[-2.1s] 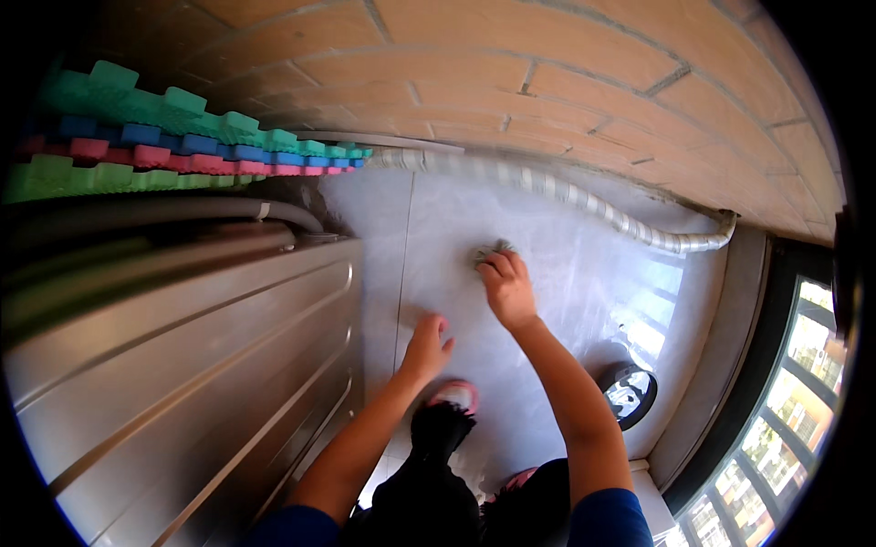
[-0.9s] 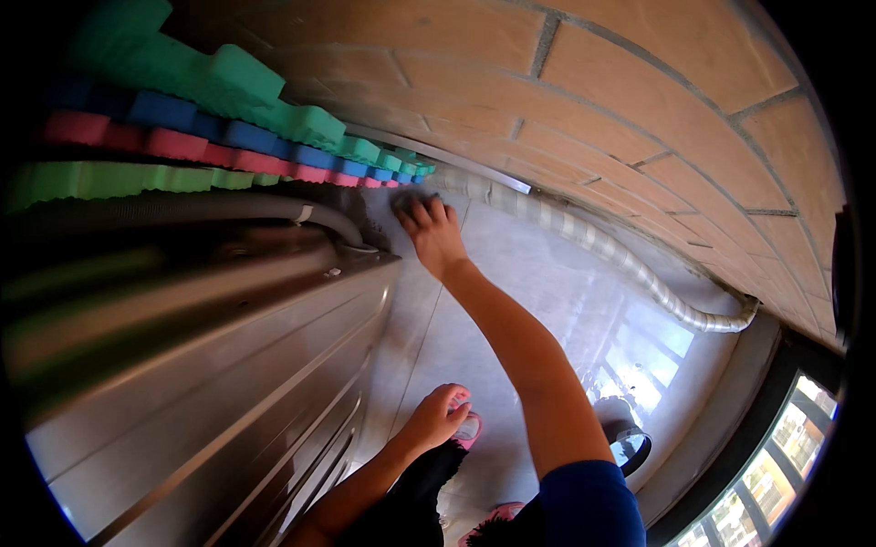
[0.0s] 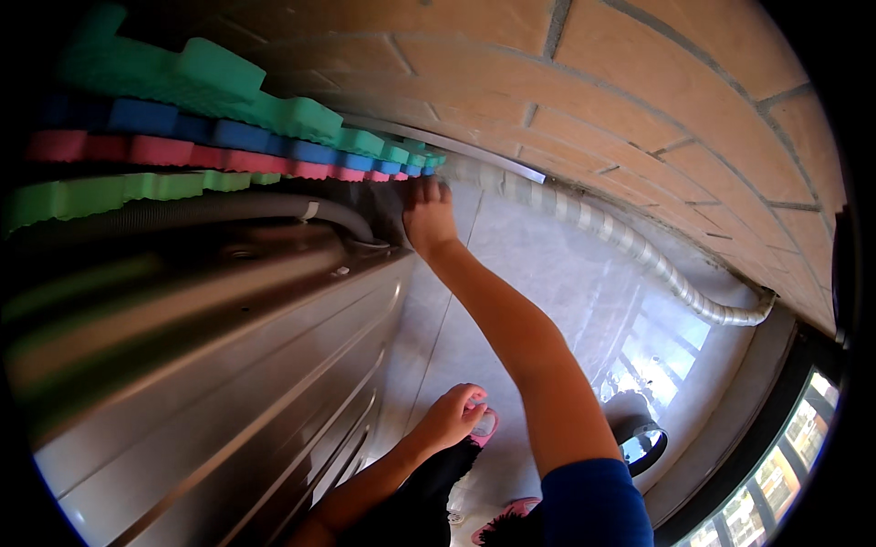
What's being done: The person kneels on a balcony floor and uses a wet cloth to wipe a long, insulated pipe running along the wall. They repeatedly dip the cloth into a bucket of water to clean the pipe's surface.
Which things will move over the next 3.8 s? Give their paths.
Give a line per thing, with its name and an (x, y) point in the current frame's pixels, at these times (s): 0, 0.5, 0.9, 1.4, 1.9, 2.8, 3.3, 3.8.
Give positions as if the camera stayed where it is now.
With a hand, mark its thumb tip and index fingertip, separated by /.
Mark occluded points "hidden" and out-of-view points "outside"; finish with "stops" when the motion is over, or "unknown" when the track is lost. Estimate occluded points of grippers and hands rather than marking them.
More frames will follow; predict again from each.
gray-green cloth: (423, 187) (409, 190) (407, 229) (386, 201) (384, 209) (384, 221) hidden hidden
left hand: (482, 406)/(481, 395) (485, 407)/(483, 395) (487, 409)/(485, 399) (487, 408)/(486, 398) (485, 408)/(483, 398) (445, 329)/(437, 305) (408, 192)/(394, 201) (390, 197)/(385, 207)
right hand: (409, 217)/(411, 198) (408, 204)/(390, 185) (428, 233)/(405, 223) (389, 216)/(376, 212) (392, 229)/(383, 227) (447, 230)/(441, 211) (530, 335)/(521, 330) (565, 369)/(557, 363)

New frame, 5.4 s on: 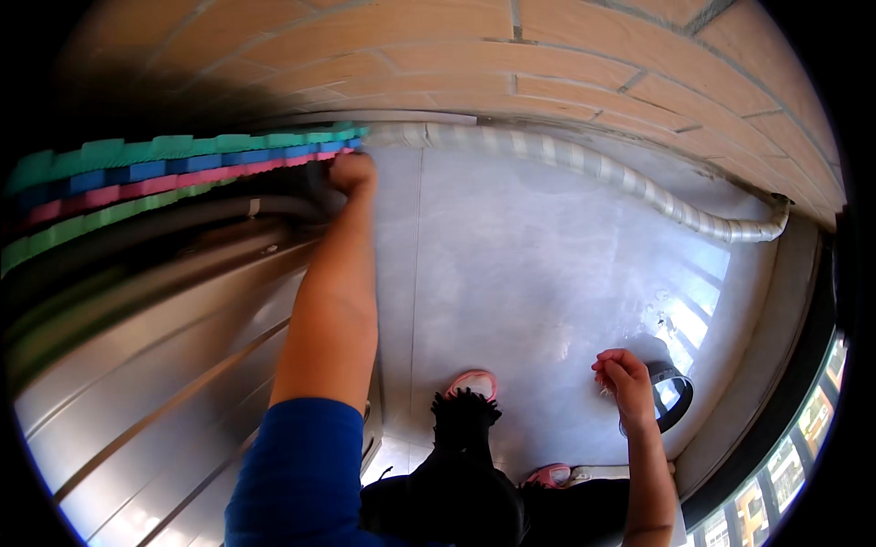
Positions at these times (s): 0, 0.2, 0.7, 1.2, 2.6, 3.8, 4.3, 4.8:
gray-green cloth: hidden (348, 161) (428, 162) (624, 399) (647, 383) (658, 397) (645, 384) (649, 387)
left hand: (352, 154)/(350, 162) (369, 156)/(361, 157) (423, 172)/(425, 163) (621, 385)/(630, 382) (646, 371)/(648, 379) (655, 392)/(659, 395) (643, 387)/(632, 403) (625, 418)/(633, 405)
right hand: (609, 361)/(600, 357) (606, 361)/(598, 356) (613, 374)/(604, 369) (640, 406)/(638, 393) (651, 386)/(662, 377) (646, 409)/(653, 409) (653, 380)/(651, 377) (644, 391)/(648, 382)

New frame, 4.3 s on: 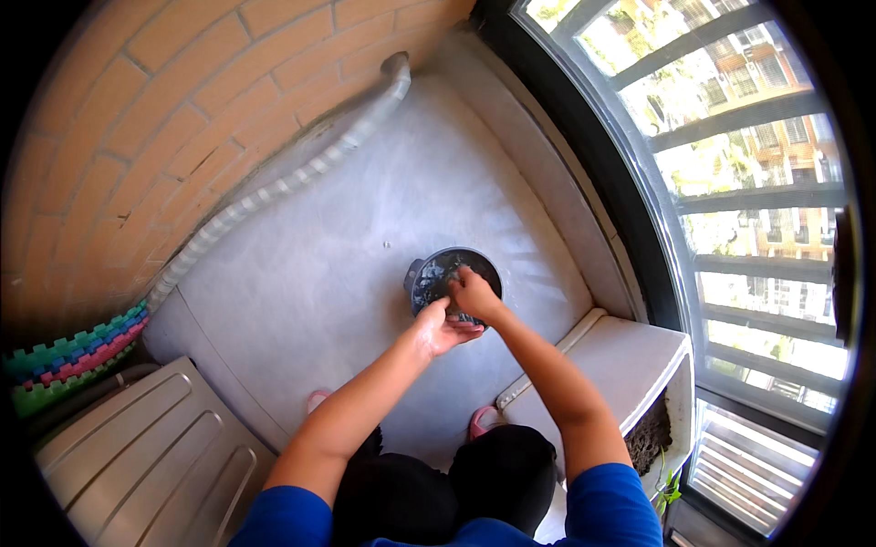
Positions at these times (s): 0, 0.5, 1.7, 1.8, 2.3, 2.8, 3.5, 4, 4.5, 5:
gray-green cloth: (453, 291) (460, 290) (482, 300) (483, 307) (502, 332) (515, 319) (393, 293) (307, 308) (295, 310) (295, 288)
left hand: (448, 295)/(464, 313) (447, 330)/(443, 314) (474, 318)/(481, 308) (471, 327)/(481, 318) (516, 342)/(496, 319) (514, 304)/(485, 325) (380, 279)/(388, 295) (282, 323)/(280, 310) (263, 306)/(278, 302) (298, 311)/(321, 319)
right hand: (452, 282)/(456, 282) (458, 297)/(455, 287) (480, 305)/(474, 318) (480, 309)/(476, 320) (513, 349)/(493, 363) (491, 333)/(496, 336) (392, 310)/(385, 277) (318, 284)/(325, 297) (312, 321)/(321, 305) (311, 305)/(304, 293)

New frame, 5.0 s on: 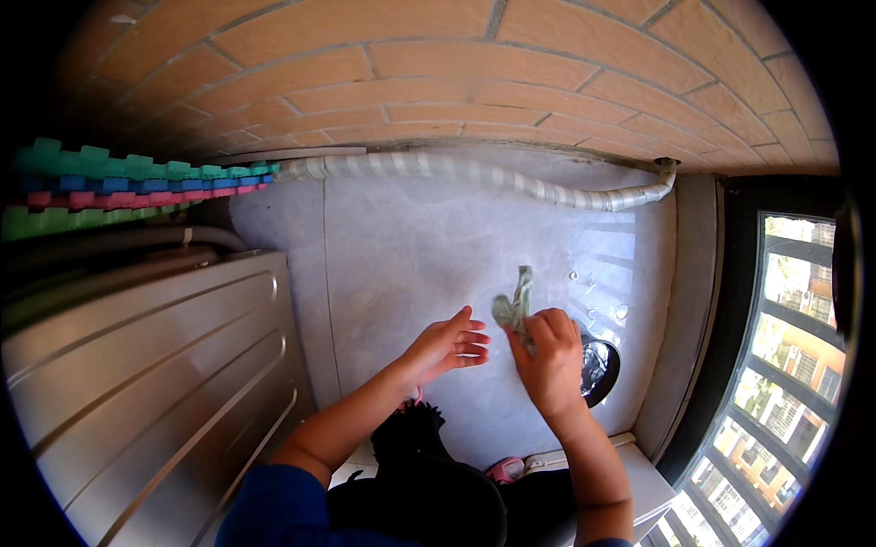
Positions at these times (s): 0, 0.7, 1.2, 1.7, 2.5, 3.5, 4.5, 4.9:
gray-green cloth: (515, 308) (446, 297) (251, 200) (256, 203) (271, 198) (521, 289) (296, 201) (319, 174)
left hand: (470, 310)/(481, 328) (420, 294)/(428, 288) (256, 199)/(252, 202) (258, 209)/(259, 209) (288, 190)/(280, 190) (503, 297)/(514, 287) (305, 199)/(296, 200) (329, 180)/(316, 168)
right hand: (520, 335)/(525, 322) (512, 336)/(517, 313) (539, 391)/(538, 380) (539, 399)/(536, 390) (552, 421)/(549, 415) (548, 450)/(547, 442) (541, 455)/(539, 446) (537, 452)/(535, 444)

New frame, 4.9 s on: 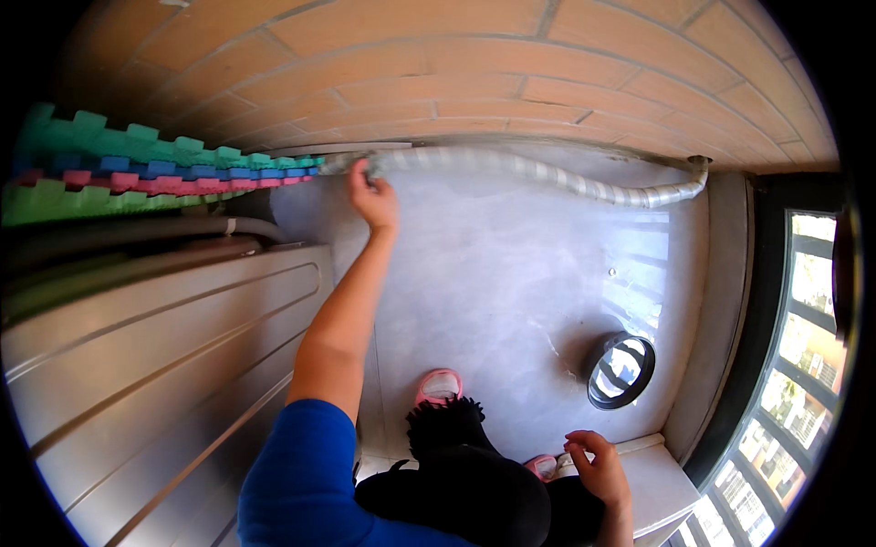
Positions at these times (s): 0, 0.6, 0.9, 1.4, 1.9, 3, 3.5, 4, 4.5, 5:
gray-green cloth: (361, 168) (395, 148) (356, 144) (377, 161) (402, 181) (654, 363) (617, 353) (617, 366) (613, 354) (625, 346)
left hand: (372, 174)/(359, 163) (390, 156)/(394, 140) (359, 147)/(357, 144) (536, 157)/(535, 150) (418, 175)/(401, 163) (656, 368)/(664, 354) (601, 377)/(604, 354) (622, 353)/(625, 366) (611, 358)/(593, 346) (605, 374)/(633, 351)
right hand: (573, 446)/(571, 438) (577, 446)/(576, 438) (575, 447)/(574, 438) (578, 448)/(576, 438) (582, 450)/(581, 440) (655, 407)/(667, 385) (593, 365)/(602, 350) (618, 374)/(621, 367) (604, 360)/(616, 354) (606, 370)/(611, 360)

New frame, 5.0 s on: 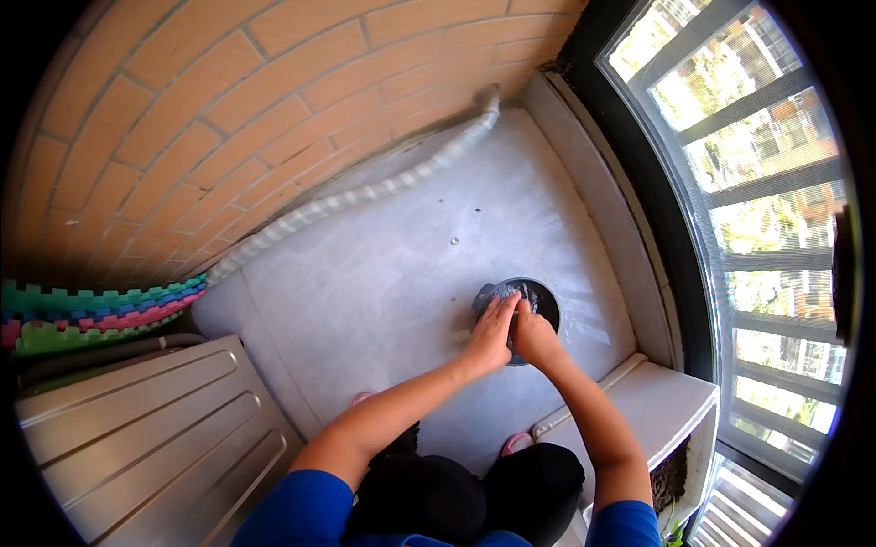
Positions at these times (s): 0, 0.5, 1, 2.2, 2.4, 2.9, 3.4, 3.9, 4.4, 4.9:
gray-green cloth: (515, 297) (536, 318) (547, 335) (486, 309) (455, 278) (403, 244) (401, 250) (346, 189) (385, 198) (452, 155)
left hand: (505, 332)/(517, 296) (523, 310)/(534, 299) (563, 351)/(523, 330) (488, 329)/(484, 295) (440, 303)/(434, 280) (349, 291)/(343, 285) (368, 271)/(363, 248) (299, 236)/(308, 239) (311, 208)/(322, 214) (308, 213)/(320, 217)
right hand: (515, 328)/(516, 316) (525, 319)/(526, 311) (530, 354)/(527, 356) (513, 294)/(511, 294) (500, 256)/(500, 260) (448, 221)/(446, 216) (417, 228)/(398, 222) (351, 186)/(342, 163) (386, 210)/(380, 191) (456, 167)/(441, 159)

